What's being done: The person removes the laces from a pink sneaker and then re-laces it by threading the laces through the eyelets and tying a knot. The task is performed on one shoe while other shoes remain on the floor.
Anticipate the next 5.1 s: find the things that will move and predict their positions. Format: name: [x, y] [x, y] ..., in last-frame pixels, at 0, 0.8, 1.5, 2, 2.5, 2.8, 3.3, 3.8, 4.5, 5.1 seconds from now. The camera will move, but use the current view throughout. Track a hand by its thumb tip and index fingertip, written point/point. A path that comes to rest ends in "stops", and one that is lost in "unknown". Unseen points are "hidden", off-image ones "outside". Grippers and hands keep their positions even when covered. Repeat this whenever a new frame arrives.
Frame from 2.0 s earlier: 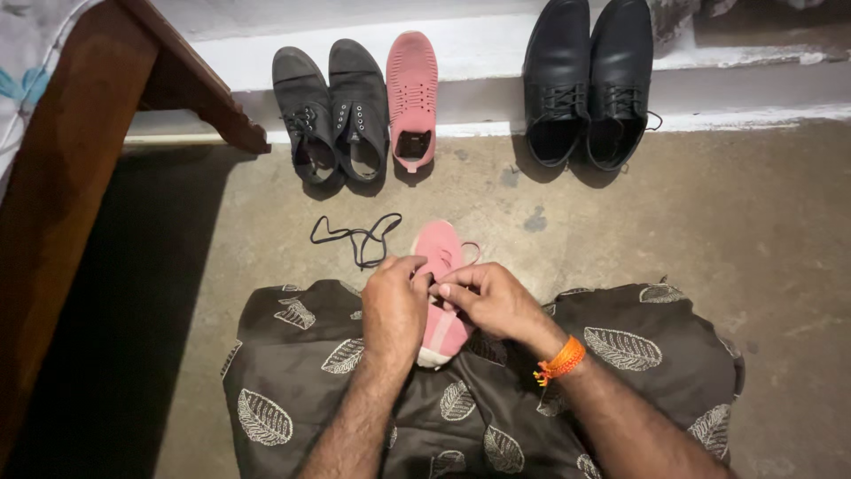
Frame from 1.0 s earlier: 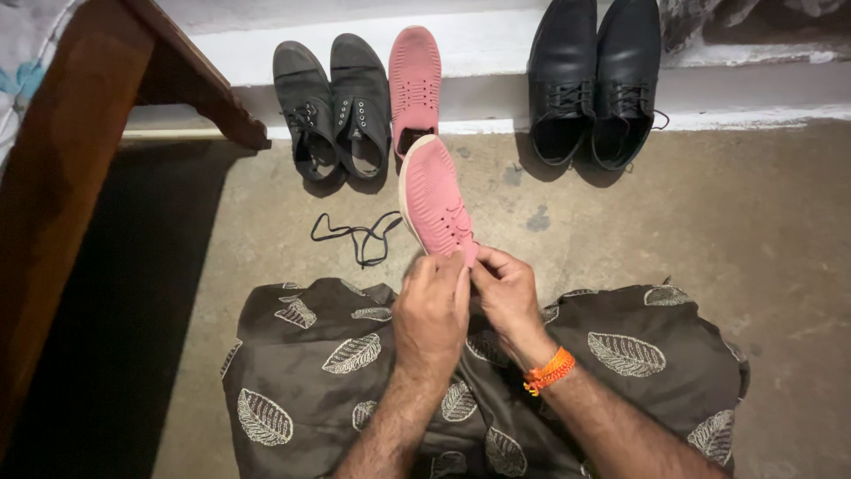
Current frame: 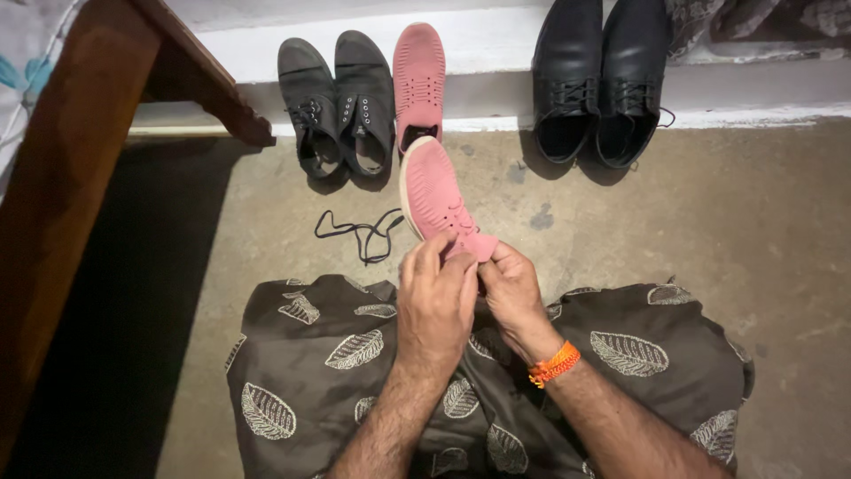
pink knit sneaker: [437, 208] [443, 207] [490, 213] [471, 209] [413, 202] [451, 220] [494, 210] [471, 222] [441, 234] [451, 243]
pink shoelace: [457, 226] [451, 214] [441, 237] [488, 220] [423, 217] [452, 228] [502, 213] [478, 230] [439, 243] [445, 252]
left hand: [473, 270]/[465, 249] [447, 228]/[440, 215] [347, 245]/[342, 237] [419, 267]/[372, 224] [436, 247]/[388, 202] [428, 266]/[416, 211] [486, 281]/[465, 260] [442, 257]/[459, 247] [437, 253]/[440, 240] [429, 253]/[441, 266]
right hand: [474, 251]/[459, 245] [481, 256]/[467, 243] [514, 223]/[527, 224] [521, 217]/[516, 212] [452, 267]/[453, 254] [455, 264]/[493, 211] [506, 244]/[510, 209] [486, 275]/[514, 208] [459, 271]/[453, 246] [459, 270]/[462, 260]

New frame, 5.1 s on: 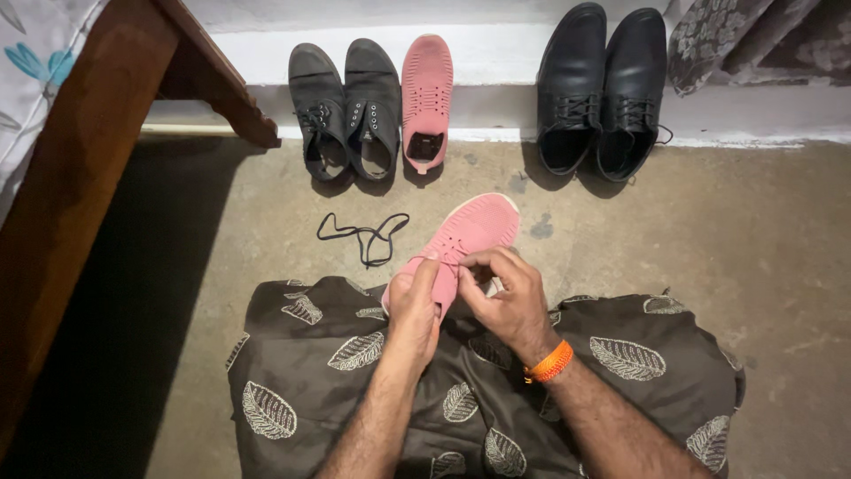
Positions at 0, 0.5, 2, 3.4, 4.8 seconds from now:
pink knit sneaker: [455, 247] [450, 250] [441, 233] [400, 195] [397, 207]
pink shoelace: [449, 255] [449, 257] [440, 237] [396, 229] [387, 239]
left hand: [432, 257]/[443, 270] [437, 258]/[445, 250] [378, 232]/[438, 220] [326, 219]/[420, 187] [346, 218]/[417, 192]
right hand: [462, 274]/[466, 264] [465, 266]/[467, 255] [464, 271]/[468, 263] [340, 384]/[327, 364] [422, 400]/[416, 386]

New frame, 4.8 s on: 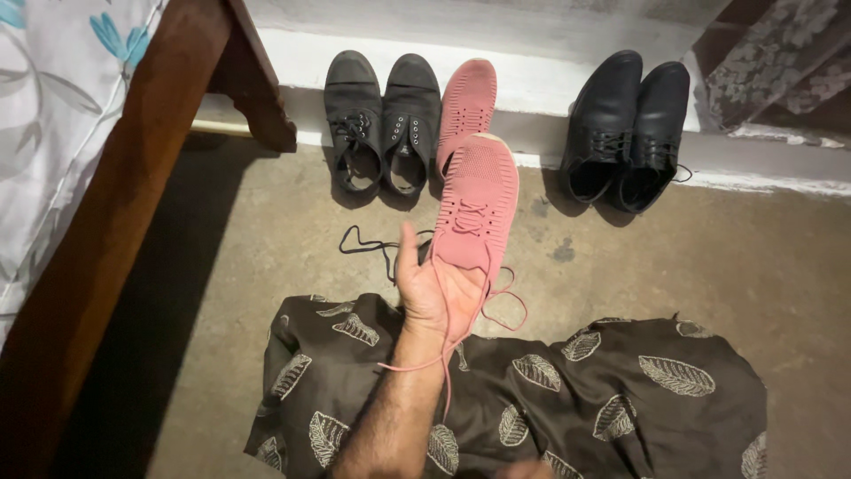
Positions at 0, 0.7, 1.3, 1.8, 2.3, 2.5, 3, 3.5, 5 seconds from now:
pink knit sneaker: [473, 216] [523, 209] [562, 130] [558, 129] stops
pink shoelace: [465, 246] [515, 235] [566, 128] [558, 125] stops
pink shoelace: [504, 301] [504, 301] [504, 301] [504, 301] [504, 301] [504, 301] [504, 301] [524, 309] [468, 233]
left hand: [402, 223]/[469, 203] [478, 241]/[506, 221] [497, 275]/[510, 274] [498, 277]/[503, 273] [490, 269]/[495, 262] [475, 263]/[480, 256] [444, 256]/[447, 248] [511, 301]/[514, 295] [349, 218]/[347, 217]
right hand: [480, 409]/[472, 395] [537, 153]/[534, 155] [566, 69]/[559, 70] [574, 87]/[581, 64] [545, 239]/[552, 202] [534, 267]/[534, 254] [520, 300]/[527, 303] [532, 302]/[529, 285] [582, 261]/[573, 257]

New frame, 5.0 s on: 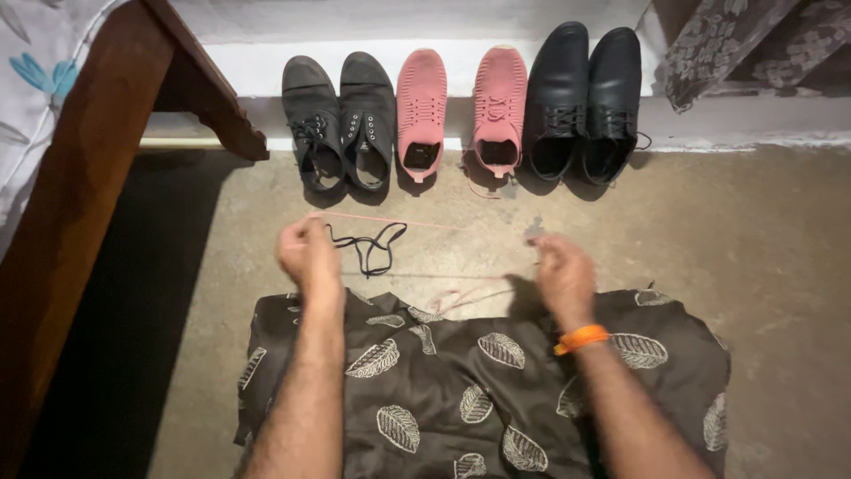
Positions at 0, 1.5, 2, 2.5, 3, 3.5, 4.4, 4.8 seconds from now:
pink shoelace: [425, 225] [428, 233] [436, 239] [463, 290] [461, 287] [459, 287] [448, 289] [488, 203]
left hand: [315, 220]/[315, 219] [301, 216]/[308, 226] [349, 215]/[350, 220] [434, 251]/[432, 262] [428, 243]/[428, 237] [434, 246]/[434, 241] [428, 233]/[430, 227] [429, 232]/[432, 227]
right hand: [543, 242]/[535, 239] [550, 244]/[550, 248] [574, 241]/[571, 245] [552, 242]/[552, 238] [533, 240]/[529, 236] [539, 239]/[533, 243] [470, 223]/[472, 218] [436, 64]/[443, 59]

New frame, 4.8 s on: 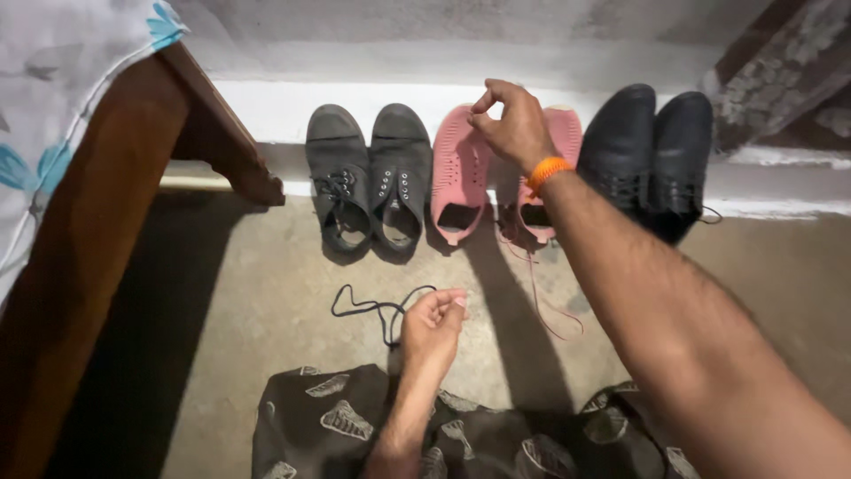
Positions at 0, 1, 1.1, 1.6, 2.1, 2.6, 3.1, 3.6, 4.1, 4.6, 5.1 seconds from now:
pink knit sneaker: [459, 173] [469, 268] [463, 291] [442, 303] [458, 323] [494, 355] [479, 346] [483, 349] [488, 350] [493, 356] [494, 361]
pink shoelace: [539, 286] [541, 319] [533, 328] [500, 373] [507, 403] [517, 412] [518, 402] [509, 413] [509, 411] [510, 415] [526, 382]
left hand: [461, 301]/[463, 294] [420, 288]/[444, 281] [457, 299]/[465, 302] [434, 318]/[439, 282] [413, 340]/[455, 298] [458, 369]/[493, 342] [482, 356]/[487, 319] [485, 356]/[492, 325] [492, 360]/[498, 333] [494, 361]/[512, 348] [488, 369]/[507, 344]
right hand: [476, 117]/[484, 113] [504, 206]/[508, 202] [496, 227]/[500, 221] [524, 362]/[516, 345] [540, 383]/[537, 362] [543, 330]/[535, 320] [544, 367]/[561, 342] [525, 376]/[552, 346] [522, 370]/[553, 342] [522, 371]/[551, 350] [581, 320]/[573, 308]

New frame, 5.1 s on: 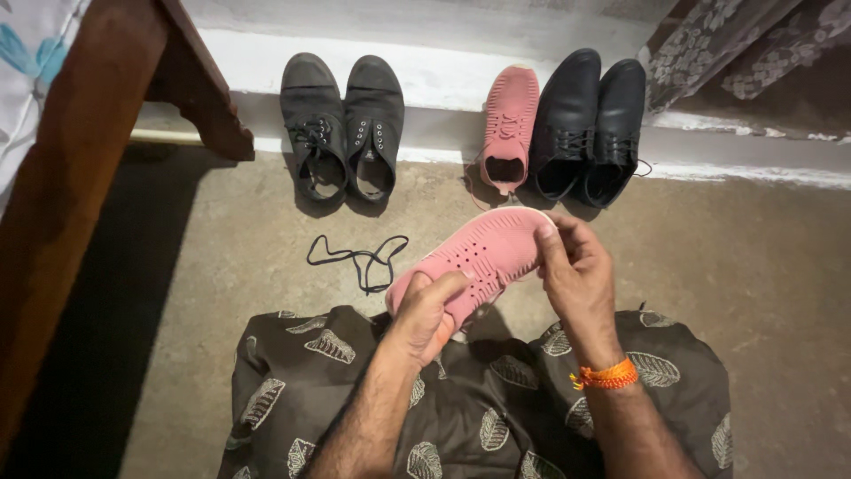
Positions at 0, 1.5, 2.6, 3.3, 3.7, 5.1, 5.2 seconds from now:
left hand: [464, 274]/[480, 257] [461, 288]/[462, 268] [475, 289]/[476, 267] [480, 286]/[480, 265] [475, 278]/[474, 265] [473, 288]/[479, 265] [473, 287]/[481, 264]
right hand: [545, 224]/[537, 219] [568, 239]/[555, 233] [563, 244]/[552, 234] [559, 247]/[548, 237] [553, 251]/[545, 238] [528, 255]/[529, 227] [496, 261]/[495, 237]

